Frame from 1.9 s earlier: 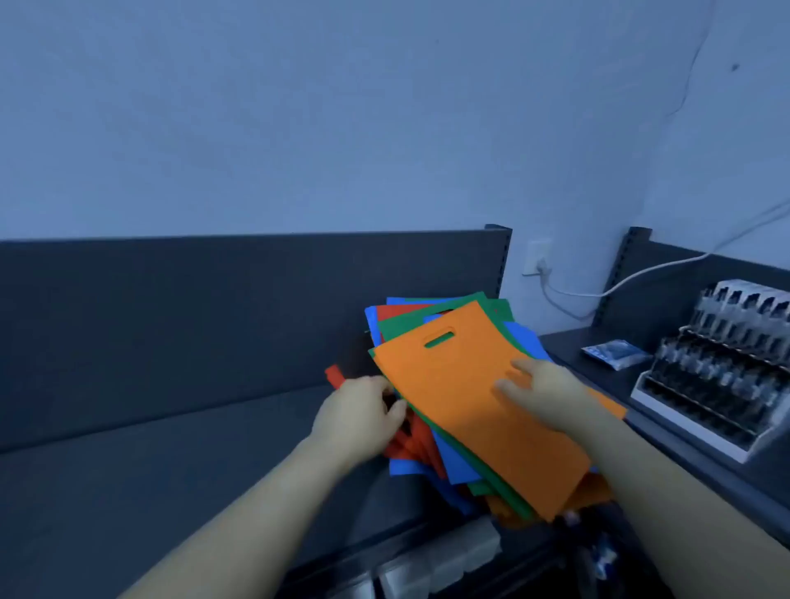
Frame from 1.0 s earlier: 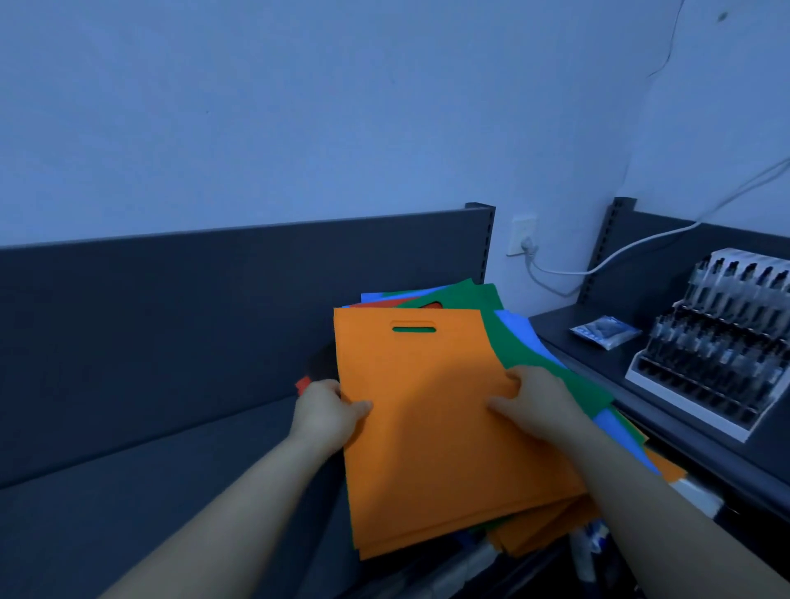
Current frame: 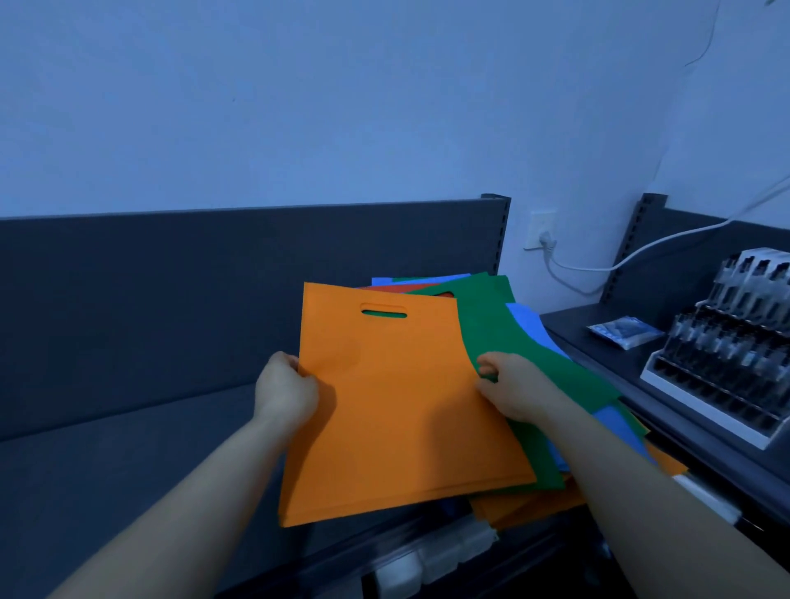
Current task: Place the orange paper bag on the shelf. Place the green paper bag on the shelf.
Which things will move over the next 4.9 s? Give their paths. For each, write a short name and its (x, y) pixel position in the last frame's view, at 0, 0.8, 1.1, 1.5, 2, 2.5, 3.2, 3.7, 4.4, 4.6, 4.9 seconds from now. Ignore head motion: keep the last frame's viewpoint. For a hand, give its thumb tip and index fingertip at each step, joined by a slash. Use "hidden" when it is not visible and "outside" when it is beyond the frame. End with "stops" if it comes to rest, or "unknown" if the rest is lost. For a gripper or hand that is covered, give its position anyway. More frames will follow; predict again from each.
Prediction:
orange bag with cut-out handle: (393, 398) (329, 381) (233, 397) outside outside outside hidden hidden hidden hidden hidden
left hand: (303, 373)/(304, 365) (245, 370)/(211, 337) (121, 411)/(75, 383) outside unknown
right hand: (477, 377)/(479, 355) (406, 360)/(395, 347) (312, 359)/(296, 345) outside outside outside unknown

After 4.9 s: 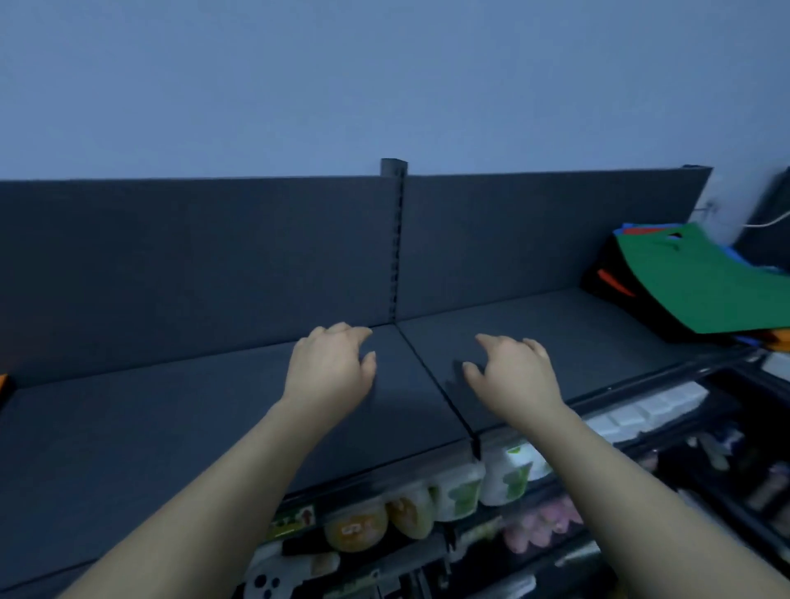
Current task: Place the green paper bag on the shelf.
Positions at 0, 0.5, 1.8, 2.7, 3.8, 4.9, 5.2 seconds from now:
green bag with cut-out handle: (706, 282) (706, 282) (711, 289) (713, 291) (633, 283) (300, 401) (235, 427)
left hand: (372, 343)/(369, 317) (557, 307)/(547, 288) (656, 287)/(636, 280) (654, 291)/(625, 285) (563, 284)/(538, 263) (172, 448)/(125, 415) (83, 481)/(53, 434)
right hand: (469, 353)/(477, 330) (648, 332)/(653, 315) (742, 280)/(741, 273) (747, 285)/(769, 292) (637, 265)/(633, 256) (337, 352)/(342, 342) (285, 382)/(296, 374)

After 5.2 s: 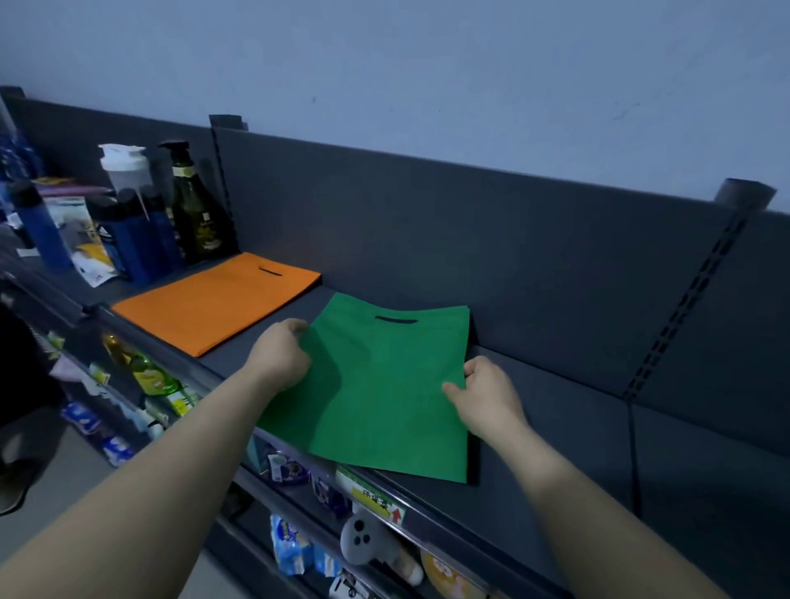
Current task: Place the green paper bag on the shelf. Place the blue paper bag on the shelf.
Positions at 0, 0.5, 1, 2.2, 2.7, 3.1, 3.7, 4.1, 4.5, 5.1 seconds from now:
green bag with cut-out handle: (380, 389) (341, 370) (335, 366) hidden hidden hidden hidden hidden hidden hidden
left hand: (295, 358)/(301, 319) (274, 333)/(288, 309) (292, 318)/(305, 304) outside outside outside outside outside outside outside
right hand: (446, 381)/(461, 380) (390, 377)/(403, 378) (402, 354)/(419, 357) outside unknown

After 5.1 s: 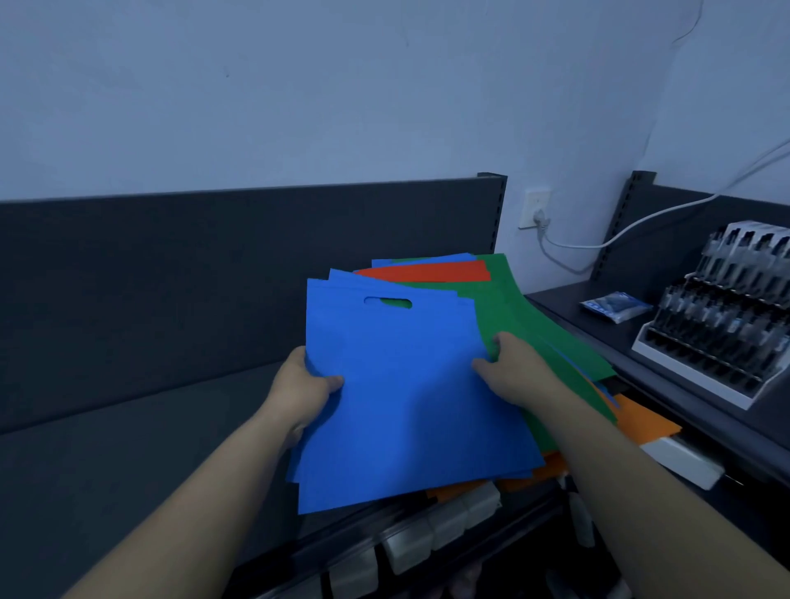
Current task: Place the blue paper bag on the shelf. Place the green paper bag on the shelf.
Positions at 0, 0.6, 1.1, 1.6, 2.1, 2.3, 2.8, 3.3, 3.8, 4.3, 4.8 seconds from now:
blue bag with cut-out handle: (405, 395) (381, 387) (255, 376) outside outside outside outside outside stops
green bag with cut-out handle: (512, 327) (512, 327) (512, 327) (512, 327) (512, 327) (512, 327) (512, 327) (512, 327) (512, 327) (438, 383) (402, 383)
left hand: (343, 370)/(329, 350) (308, 355)/(298, 349) (156, 375)/(125, 342) outside outside outside outside outside (66, 426)/(83, 385) (341, 377)/(333, 381) (339, 385)/(323, 369)
right hand: (476, 361)/(491, 354) (449, 349)/(447, 330) (325, 331)/(326, 313) (22, 417)/(17, 402) outside outside outside outside (224, 409)/(246, 374) (465, 360)/(480, 351) (470, 360)/(481, 355)

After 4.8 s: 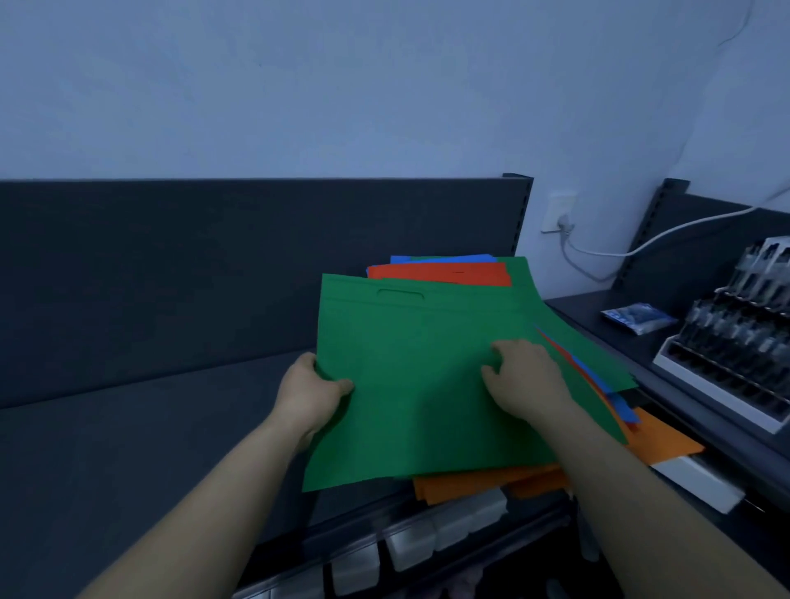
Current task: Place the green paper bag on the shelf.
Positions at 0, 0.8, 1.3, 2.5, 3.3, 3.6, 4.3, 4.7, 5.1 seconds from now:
green bag with cut-out handle: (420, 380) (416, 393) (411, 400) (419, 362) (39, 479) outside outside hidden hidden
left hand: (353, 379)/(338, 362) (351, 391)/(341, 364) (340, 400)/(331, 375) (355, 378)/(337, 366) (33, 494)/(12, 478) outside outside unknown
right hand: (485, 363)/(496, 359) (503, 360)/(494, 341) (508, 368)/(507, 346) (464, 328)/(455, 299) (193, 371)/(191, 336) (103, 427)/(113, 383) outside outside outside

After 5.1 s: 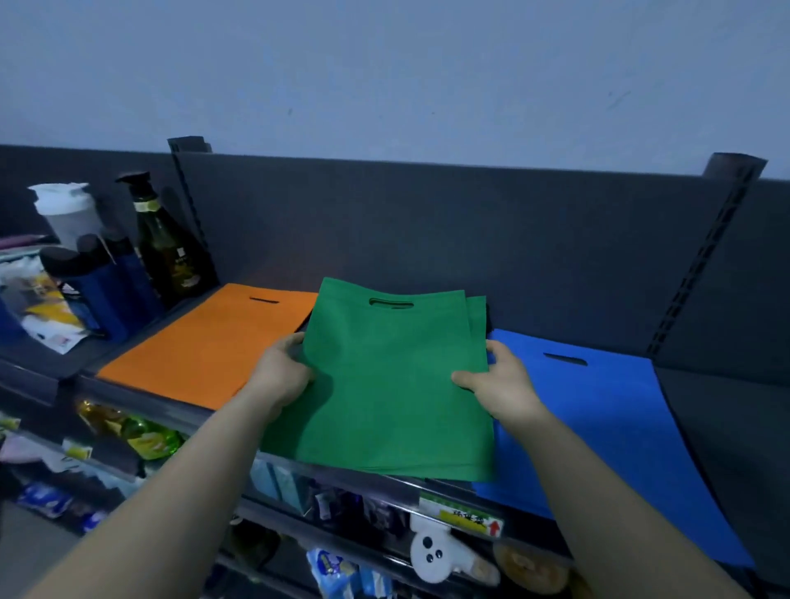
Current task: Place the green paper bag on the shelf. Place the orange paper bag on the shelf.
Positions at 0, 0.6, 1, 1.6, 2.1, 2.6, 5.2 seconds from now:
green bag with cut-out handle: (389, 383) (362, 374) (340, 362) stops
left hand: (310, 374)/(307, 337) (293, 365)/(306, 338) (375, 330)/(377, 317) (545, 401)/(547, 381) outside outside outside
right hand: (453, 373)/(475, 343) (430, 397)/(456, 392) (476, 359)/(497, 356) (650, 465)/(685, 459) outside outside outside

